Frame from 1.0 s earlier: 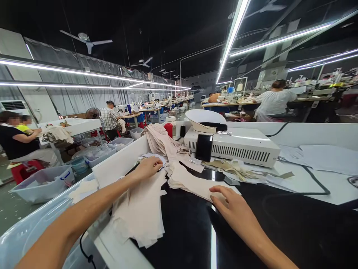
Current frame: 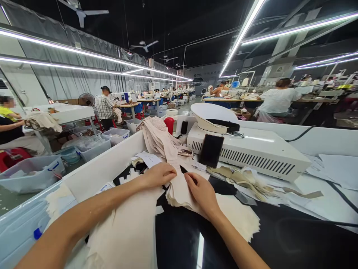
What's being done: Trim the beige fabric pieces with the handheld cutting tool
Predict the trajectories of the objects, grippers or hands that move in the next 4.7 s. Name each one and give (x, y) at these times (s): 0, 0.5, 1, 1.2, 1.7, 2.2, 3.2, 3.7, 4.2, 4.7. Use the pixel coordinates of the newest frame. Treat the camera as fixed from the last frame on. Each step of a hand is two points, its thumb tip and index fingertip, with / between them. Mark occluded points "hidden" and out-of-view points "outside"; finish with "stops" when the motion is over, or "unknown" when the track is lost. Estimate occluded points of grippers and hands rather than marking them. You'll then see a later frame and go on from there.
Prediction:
left hand: (173, 175)/(175, 178) (178, 171)/(177, 170) (179, 171)/(177, 166) (179, 170)/(176, 166) (177, 170)/(175, 167) (178, 170)/(175, 166) (177, 175)/(177, 173) (180, 168)/(174, 170) (178, 162)/(175, 163) (178, 160)/(176, 160)

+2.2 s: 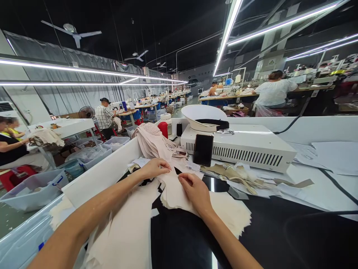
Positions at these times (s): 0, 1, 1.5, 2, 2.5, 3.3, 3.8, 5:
left hand: (173, 172)/(171, 168) (172, 177)/(172, 175) (175, 170)/(170, 173) (173, 165)/(171, 165) (172, 162)/(171, 162) (174, 162)/(171, 166) (173, 162)/(172, 162) (169, 168)/(166, 167)

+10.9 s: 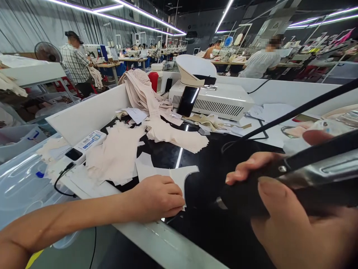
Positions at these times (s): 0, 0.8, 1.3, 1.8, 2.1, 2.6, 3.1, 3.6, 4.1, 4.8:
single beige fabric piece: (167, 176) (169, 176) (169, 175) (169, 175) (168, 175) (168, 175) (168, 175) (168, 175) (167, 197) (162, 199)
black handheld cutting tool: (294, 182) (267, 198) (264, 199) (261, 200) (262, 198) (262, 194) (258, 192) (258, 193) (283, 185) (325, 172)
left hand: (183, 206)/(175, 208) (190, 205)/(182, 203) (182, 198)/(182, 207) (179, 199)/(184, 206) (178, 199)/(184, 206) (179, 200)/(184, 207) (180, 199)/(184, 206) (176, 196)/(187, 202) (166, 218)/(179, 230) (195, 204)/(199, 200)
right hand: (249, 168)/(288, 139) (234, 192)/(261, 160) (224, 192)/(259, 158) (233, 184)/(262, 154) (229, 187)/(260, 156) (227, 176)/(263, 151) (226, 177)/(252, 152) (225, 179)/(252, 152) unknown

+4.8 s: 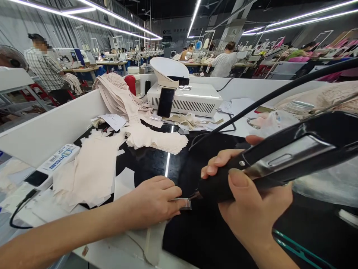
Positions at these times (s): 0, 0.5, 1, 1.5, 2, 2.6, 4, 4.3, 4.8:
single beige fabric piece: (147, 209) (146, 208) (147, 208) (147, 208) (148, 208) (152, 207) stops
black handheld cutting tool: (277, 163) (276, 162) (277, 163) (279, 163) (285, 171) (278, 173) (240, 166) (240, 166) (238, 174)
left hand: (180, 208)/(183, 202) (178, 206)/(180, 201) (179, 207)/(182, 201) (177, 209)/(181, 201) (177, 208)/(180, 200) (168, 201)/(172, 204) (166, 200)/(168, 206) stops
right hand: (224, 162)/(246, 140) (226, 164)/(246, 137) (225, 161)/(246, 141) (224, 159)/(248, 140) (227, 165)/(255, 144) (221, 168)/(250, 148) (209, 158)/(236, 137) (209, 156)/(236, 137) (205, 167)/(227, 146)

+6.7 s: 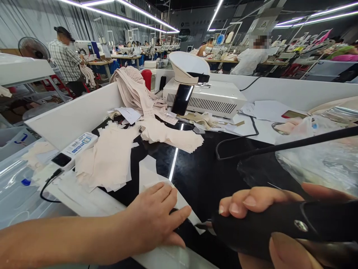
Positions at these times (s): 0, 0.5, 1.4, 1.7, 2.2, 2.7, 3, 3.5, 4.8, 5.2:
black handheld cutting tool: (294, 230) (271, 190) (252, 171) (251, 177) (248, 169) (245, 163) (246, 157) (271, 200) (294, 204) (289, 202)
left hand: (189, 250)/(185, 207) (190, 258)/(187, 208) (187, 259)/(186, 211) (184, 252)/(184, 208) (182, 253)/(180, 209) (182, 255)/(181, 212) (181, 229)/(178, 203) (165, 202)/(161, 202) (188, 211)/(191, 212) (190, 218)/(193, 212)
right hand: (258, 212)/(286, 187) (250, 176)/(272, 149) (216, 160)/(242, 143) (221, 169)/(250, 148) (213, 158)/(244, 143) (207, 152)/(234, 139) (204, 149)/(233, 134) (250, 183)/(276, 157) (252, 185)/(289, 167) (246, 184)/(275, 160)

